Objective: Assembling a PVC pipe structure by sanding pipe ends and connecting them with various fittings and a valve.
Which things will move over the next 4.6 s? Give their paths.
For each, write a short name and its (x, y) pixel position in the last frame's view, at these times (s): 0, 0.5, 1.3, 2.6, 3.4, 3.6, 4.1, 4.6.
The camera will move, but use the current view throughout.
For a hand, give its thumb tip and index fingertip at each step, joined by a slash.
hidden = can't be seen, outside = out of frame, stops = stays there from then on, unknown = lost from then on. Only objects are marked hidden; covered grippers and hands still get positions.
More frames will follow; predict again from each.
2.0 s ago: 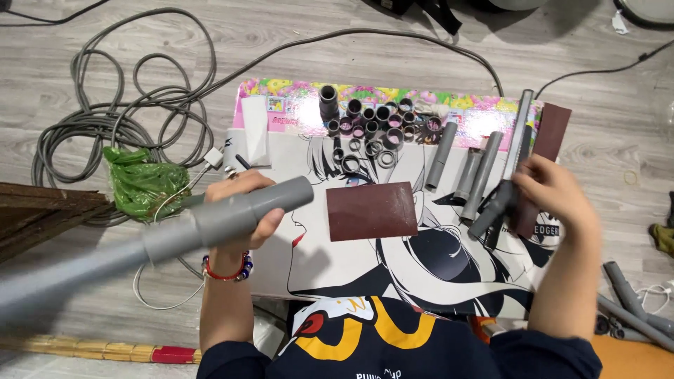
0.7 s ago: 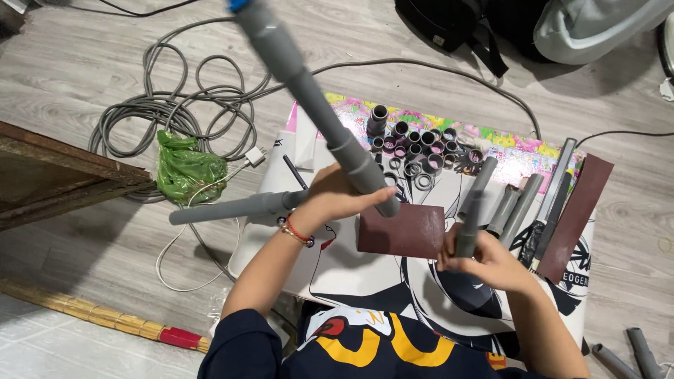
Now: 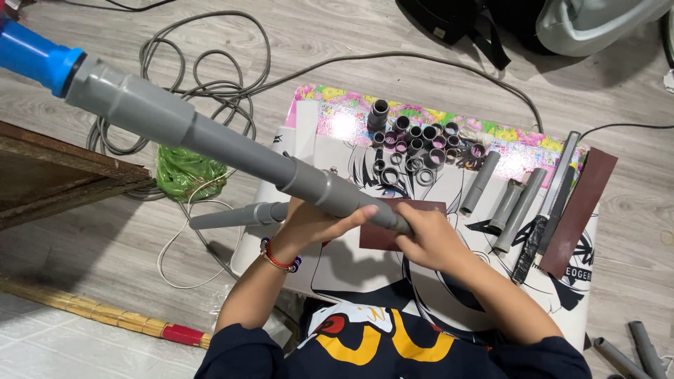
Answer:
long gray PVC pipe assembly with tee: (272, 213) (272, 210) (316, 203) (318, 205) (261, 219) stops
blue valve with red handle: (32, 55) hidden hidden hidden hidden hidden hidden (31, 86)
gray PVC threaded adapter: (132, 103) (98, 108) (86, 174) (86, 178) (77, 166) (68, 152) (56, 140) (99, 112)
gray PVC pipe section: (240, 153) (210, 153) (159, 184) (173, 189) (187, 181) (171, 168) (154, 160) (212, 154)
gray PVC coupling: (313, 185) (292, 184) (261, 196) (270, 200) (282, 196) (268, 184) (253, 182) (294, 184)
short gray PVC pipe with sleeve: (411, 226) (437, 227) hidden hidden hidden hidden (532, 209) (532, 209)
thin gray PVC pipe: (520, 210) (520, 210) (520, 210) (524, 217) (434, 203) (428, 201) (392, 218) (378, 216)
left hand: (373, 211)/(348, 213) (363, 215)/(339, 214) (341, 210)/(332, 205) (347, 214)/(336, 207) (352, 211)/(334, 205) (348, 209)/(329, 201) (343, 209)/(327, 197) (357, 211)/(333, 208)
right hand: (402, 236)/(398, 224) (444, 249)/(437, 227) (524, 180)/(535, 184) (548, 172)/(558, 181) (497, 197)/(483, 188) (481, 197)/(469, 187) (419, 222)/(414, 201) (374, 223)/(370, 200)

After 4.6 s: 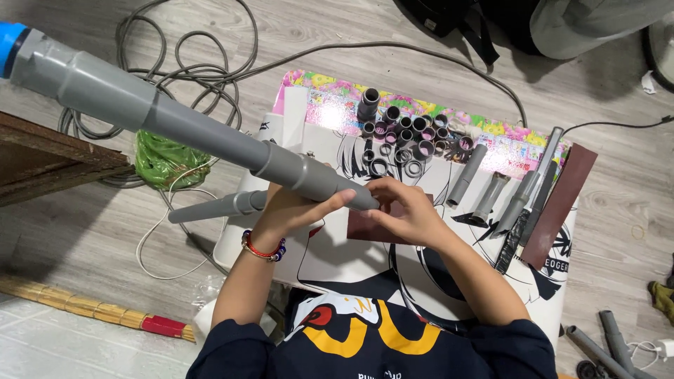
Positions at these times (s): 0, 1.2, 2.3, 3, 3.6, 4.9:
long gray PVC pipe assembly with tee: (251, 202) (289, 183) (279, 202) (283, 199) (286, 196) (216, 222)
blue valve with red handle: (8, 47) hidden hidden hidden hidden (351, 13)
gray PVC threaded adapter: (84, 82) hidden hidden hidden outside (344, 94)
gray PVC pipe section: (205, 134) (109, 129) (93, 174) (88, 167) (80, 178) (341, 161)
gray PVC coupling: (290, 168) (205, 159) (194, 191) (204, 187) (202, 189) (339, 211)
thin gray PVC pipe: (376, 202) (456, 215) hidden (522, 190) stops
dark gray PVC adapter: (368, 104) (368, 104) (368, 104) (371, 93) (359, 206) (380, 103)
left hand: (353, 198)/(329, 195) (309, 192)/(304, 182) (292, 211)/(294, 205) (300, 203)/(293, 201) (301, 197)/(295, 196) (352, 253)/(316, 241)
right hand: (368, 212)/(364, 189) (451, 237)/(450, 226) (465, 150)/(471, 128) (373, 107)/(385, 81) (366, 221)/(384, 200) (384, 101)/(387, 64)

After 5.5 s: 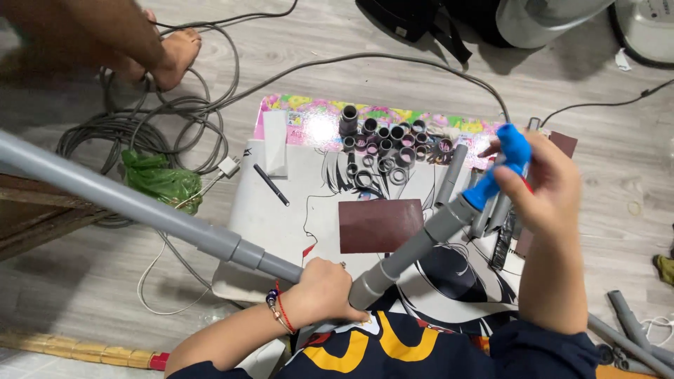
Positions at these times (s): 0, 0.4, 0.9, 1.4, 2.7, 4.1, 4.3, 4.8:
long gray PVC pipe assembly with tee: (242, 253) (280, 227) (266, 243) (269, 239) (273, 245) (274, 237) (277, 238) (283, 230)
blue valve with red handle: (503, 168) (525, 185) (484, 170) (492, 182) (477, 181) (493, 177) (495, 183) (509, 189)
gray PVC threaded adapter: (451, 219) (473, 231) (444, 222) (448, 228) (450, 219) (455, 214) (460, 220) (467, 227)
gray PVC pipe section: (409, 253) (429, 263) (411, 261) (421, 253) (427, 246) (421, 253) (424, 256) (430, 259)
gray PVC coupling: (372, 284) (394, 289) (380, 295) (380, 297) (387, 296) stops
left hand: (368, 321)/(331, 290) (382, 336)/(391, 264) (451, 252)/(446, 222) (455, 263)/(449, 226) (447, 250)/(445, 221) (372, 336)/(367, 341) (455, 237)/(451, 205) (467, 240)/(465, 233)
right hand: (498, 173)/(494, 139) (523, 193)/(528, 165) (491, 174)/(487, 145) (526, 175)/(499, 179) (479, 153)/(491, 160) (544, 136)/(508, 163) (548, 144)/(514, 172) (502, 185)/(503, 152)

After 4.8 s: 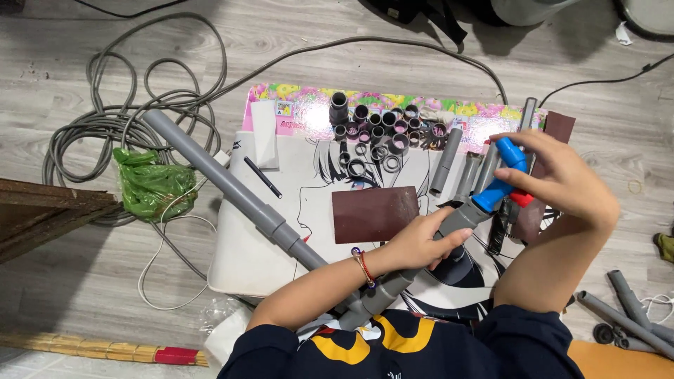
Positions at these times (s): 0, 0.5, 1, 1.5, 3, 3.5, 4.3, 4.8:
long gray PVC pipe assembly with tee: (277, 228) (275, 229) (274, 230) (263, 237) (271, 236) stops
blue valve with red handle: (505, 179) (496, 181) (496, 175) (477, 154) (485, 169) (488, 169) (492, 175) (478, 169)
gray PVC threaded adapter: (463, 219) (460, 215) (458, 214) (440, 198) (450, 208) (451, 211) stops
gray PVC pipe section: (427, 253) (424, 252) (422, 252) (410, 238) (419, 245) stops
left hand: (464, 233)/(462, 225) (461, 229)/(461, 223) (457, 228)/(459, 222) (443, 212)/(442, 214) (453, 219)/(455, 214) (452, 222)/(454, 218) stops
right hand: (498, 176)/(499, 141) (518, 180)/(529, 160) (520, 169)/(517, 168) (509, 135)/(497, 126) (513, 174)/(511, 166) (516, 156)/(513, 153) (499, 160)/(499, 159) (511, 152)/(505, 144)

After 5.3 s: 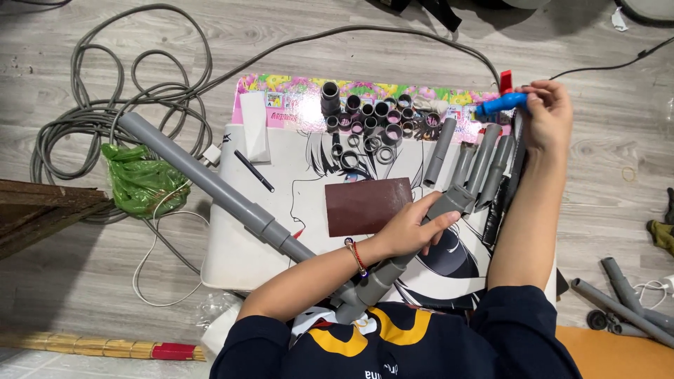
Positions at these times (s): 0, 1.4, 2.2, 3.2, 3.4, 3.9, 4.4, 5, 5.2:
blue valve with red handle: (503, 102) (492, 124) stops
gray PVC threaded adapter: (451, 205) (451, 213) (454, 217) (466, 218) (467, 220) (398, 94) (318, 101) (313, 107) (313, 107)
gray PVC pipe section: (419, 240) (418, 250) (418, 251) (423, 255) (424, 258) (445, 248) (439, 258) (436, 245) (434, 239)
gray PVC coupling: (379, 281) (382, 281) (378, 283) (382, 286) (381, 289) (383, 292) (379, 297) (378, 289) (385, 274)
left hand: (452, 217)/(454, 209) (450, 255)/(433, 250) (448, 256)/(432, 249) (456, 255)/(437, 256) (455, 262)/(431, 259) (453, 273)/(443, 265) (444, 284)/(436, 275) (451, 255)/(440, 257) (412, 291)/(399, 258)
right hand: (516, 107)/(515, 92) (441, 195)/(452, 214) (443, 218)/(443, 212) (454, 194)/(463, 205) (470, 220)/(479, 214) (388, 82)/(398, 87) (319, 113)/(311, 88) (484, 222)/(435, 205) (458, 236)/(435, 223)

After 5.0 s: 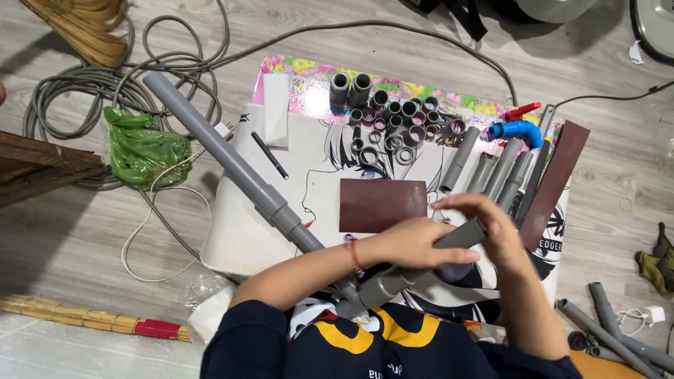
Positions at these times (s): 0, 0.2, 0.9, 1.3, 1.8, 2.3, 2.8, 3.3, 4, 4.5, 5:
long gray PVC pipe assembly with tee: (277, 210) (281, 207) (278, 214) (277, 213) (288, 209) (289, 212) (291, 212) (290, 210) (283, 215) (283, 238) (286, 236)
gray PVC pipe section: (448, 244) (454, 239) (457, 254) (451, 247) (484, 252) (605, 141) (483, 173) (459, 164) stops
gray PVC coupling: (386, 284) (393, 270) (401, 275) (398, 275) (413, 268) (419, 265) (418, 261) (418, 259) (401, 258) (471, 205) (314, 84)
left hand: (465, 255)/(450, 256) (421, 288)/(407, 255) (398, 297)/(392, 268) (401, 289)/(388, 270) (421, 284)/(405, 262) (425, 281)/(410, 256) (426, 279)/(409, 254) (423, 282)/(413, 247) (360, 304)/(363, 260) (395, 325)/(376, 276) (398, 281)/(379, 245)
right hand: (501, 226)/(449, 205) (473, 238)/(447, 223) (467, 248)/(466, 242) (437, 239)/(441, 237) (500, 239)/(474, 241) (598, 122)/(599, 110) (475, 175)/(516, 145) (480, 185)/(470, 178) (395, 238)/(406, 241) (484, 187)/(469, 182) (310, 91)/(311, 61)

